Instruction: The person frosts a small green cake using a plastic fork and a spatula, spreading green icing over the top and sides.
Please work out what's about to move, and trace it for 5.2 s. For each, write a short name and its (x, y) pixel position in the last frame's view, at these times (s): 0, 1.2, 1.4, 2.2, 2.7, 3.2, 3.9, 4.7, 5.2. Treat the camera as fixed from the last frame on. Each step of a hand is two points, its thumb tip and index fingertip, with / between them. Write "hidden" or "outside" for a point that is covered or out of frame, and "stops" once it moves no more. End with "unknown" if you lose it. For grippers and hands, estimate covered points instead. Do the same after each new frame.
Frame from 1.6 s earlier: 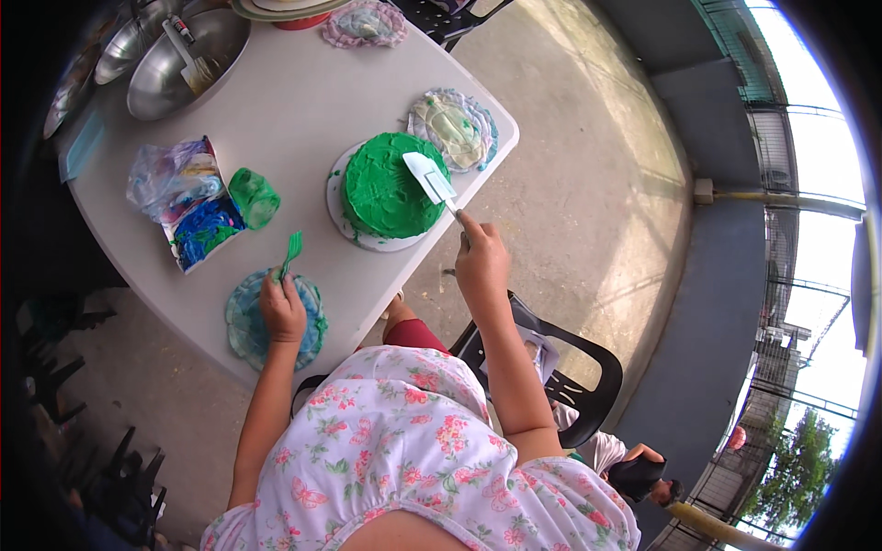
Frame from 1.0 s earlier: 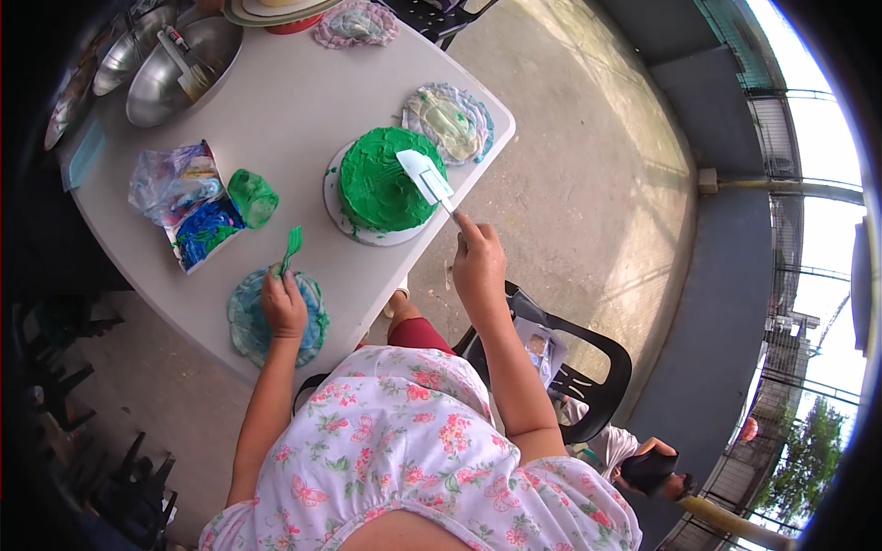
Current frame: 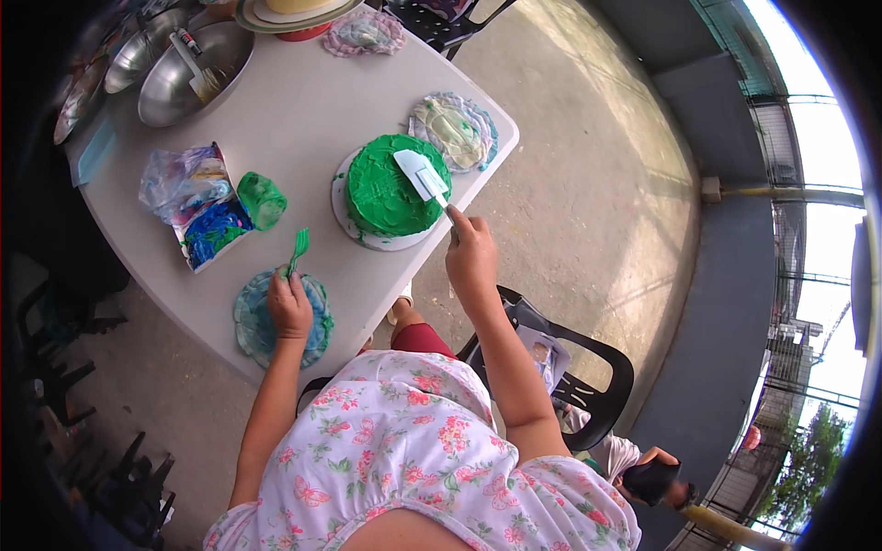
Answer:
white plastic spatula: (433, 189) (423, 203) (431, 175) (422, 179) (418, 224) (418, 198) (417, 192) (403, 201) (446, 223)
right hand: (458, 233)/(452, 211) (454, 246)/(443, 223) (456, 215)/(447, 195) (449, 218)/(442, 197) (449, 264)/(438, 240) (449, 238)/(439, 217) (452, 232)/(439, 209) (438, 238)/(426, 218) (474, 262)/(465, 242)

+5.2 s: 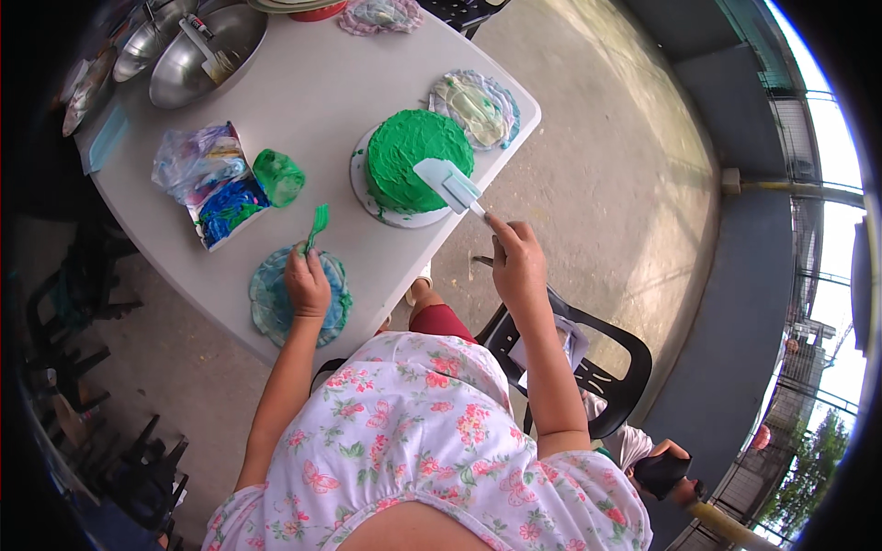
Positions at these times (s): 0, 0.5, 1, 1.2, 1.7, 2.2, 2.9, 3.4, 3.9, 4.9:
white plastic spatula: (469, 200) (451, 200) (485, 197) (521, 194) (530, 152) (484, 140) (457, 138) (448, 144) (472, 110) (449, 146)
plastic fork with green icing: (311, 238) (310, 238) (308, 238) (308, 236) (301, 244) (277, 275) stops
left hand: (312, 250)/(311, 246) (310, 250)/(310, 245) (308, 251)/(308, 246) (308, 251)/(307, 246) (303, 256)/(298, 251) (288, 286)/(280, 289) stops
right hand: (498, 240)/(488, 219) (486, 237)/(474, 217) (513, 242)/(509, 221) (534, 233)/(532, 213) (547, 174)/(542, 166) (506, 133)/(503, 126) (476, 127)/(475, 118) (465, 129)/(463, 121) (487, 107)/(487, 98) (467, 136)/(466, 127)

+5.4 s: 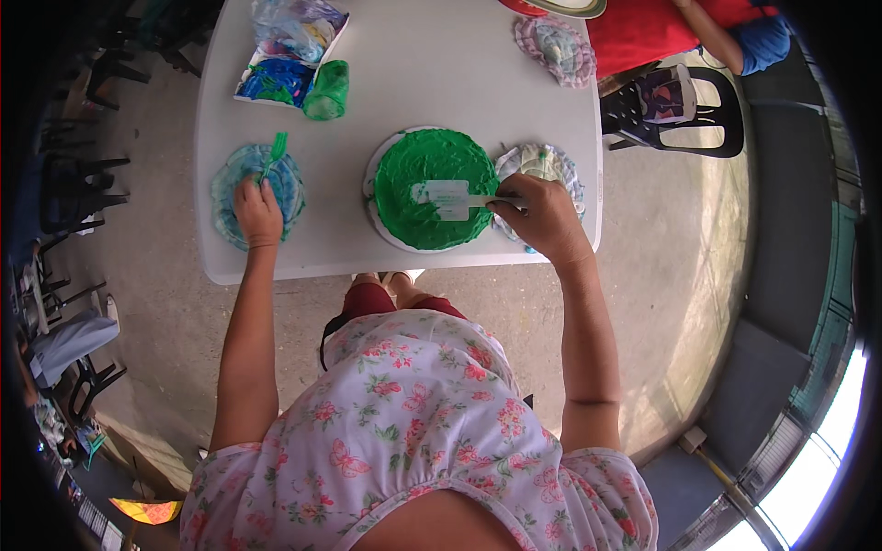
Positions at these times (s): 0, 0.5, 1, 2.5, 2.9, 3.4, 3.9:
white plastic spatula: (473, 200) (492, 184) (518, 174) (511, 198) (534, 205) (494, 192) (502, 180)
right hand: (498, 203)/(508, 196) (513, 192)/(523, 185) (533, 185)/(543, 180) (528, 206)/(540, 202) (548, 217)/(560, 215) (513, 202)/(527, 197) (518, 190)/(533, 186)

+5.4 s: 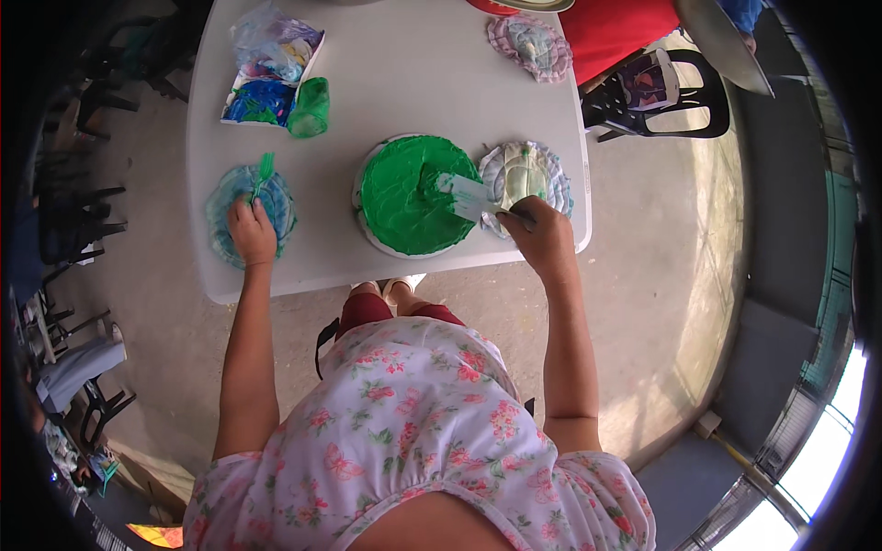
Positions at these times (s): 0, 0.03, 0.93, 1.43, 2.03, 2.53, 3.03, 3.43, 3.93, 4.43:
white plastic spatula: hidden hidden (548, 187) (383, 160) (331, 179) (328, 156) (309, 151) stops
plastic fork with green icing: (258, 186) (257, 187) (262, 188) (261, 189) (254, 194) (256, 194) (255, 170) (252, 150) (321, 204) (534, 261)
left hand: (256, 201)/(249, 197) (256, 201)/(249, 197) (259, 202)/(253, 197) (256, 206)/(261, 202) (250, 209)/(257, 203) (252, 210)/(259, 205) (251, 191)/(260, 189) (249, 176)/(261, 162) (308, 204)/(334, 211) (296, 211)/(326, 193)

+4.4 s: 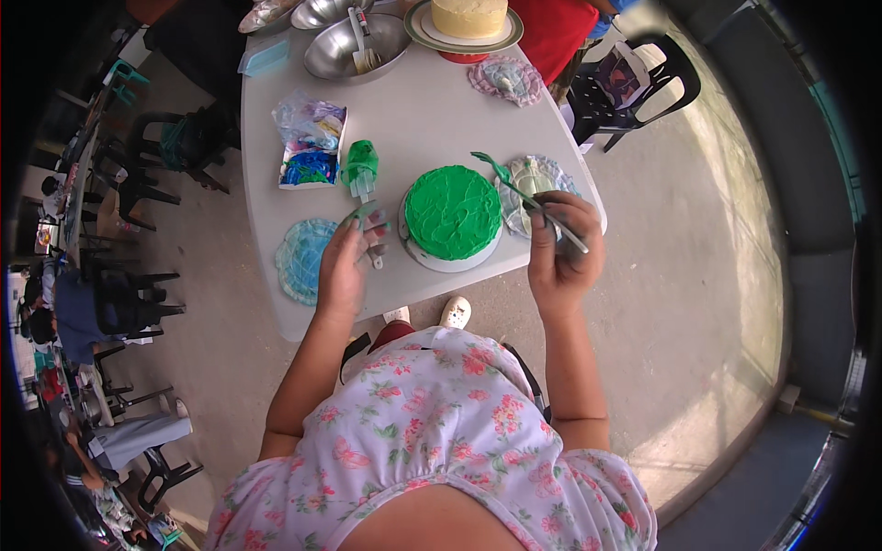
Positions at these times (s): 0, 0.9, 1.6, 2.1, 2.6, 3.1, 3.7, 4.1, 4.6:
plastic fork with green icing: (529, 200) (479, 189) (452, 195) (439, 193) (439, 192) (444, 197) (475, 197) (473, 200) (461, 191)
left hand: (362, 224)/(382, 213) (348, 238)/(335, 220) unknown
right hand: (530, 216)/(552, 210) (499, 188)/(502, 183) (466, 189)/(461, 187) (450, 184)/(447, 184) (454, 184)/(448, 181) (495, 196)/(490, 190) (517, 207)/(527, 181) (506, 199)/(508, 170) (480, 178)/(476, 178)

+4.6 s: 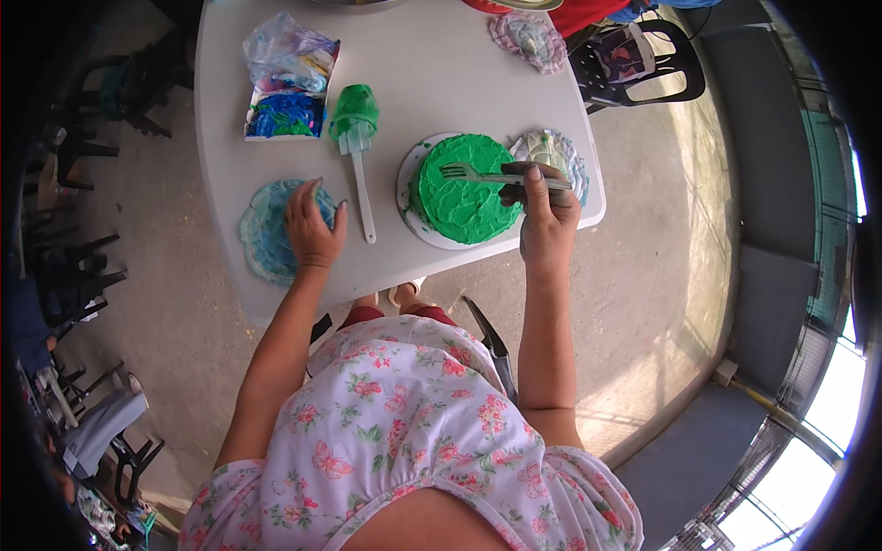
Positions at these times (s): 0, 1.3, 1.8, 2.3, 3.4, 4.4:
plastic fork with green icing: (502, 178) (468, 171) (470, 172) (474, 172) (504, 174) (480, 168)
right hand: (530, 170)/(519, 165) (485, 157)/(478, 152) (486, 156)/(480, 151) (494, 155)/(489, 151) (527, 158)/(519, 153) (500, 150)/(493, 147)

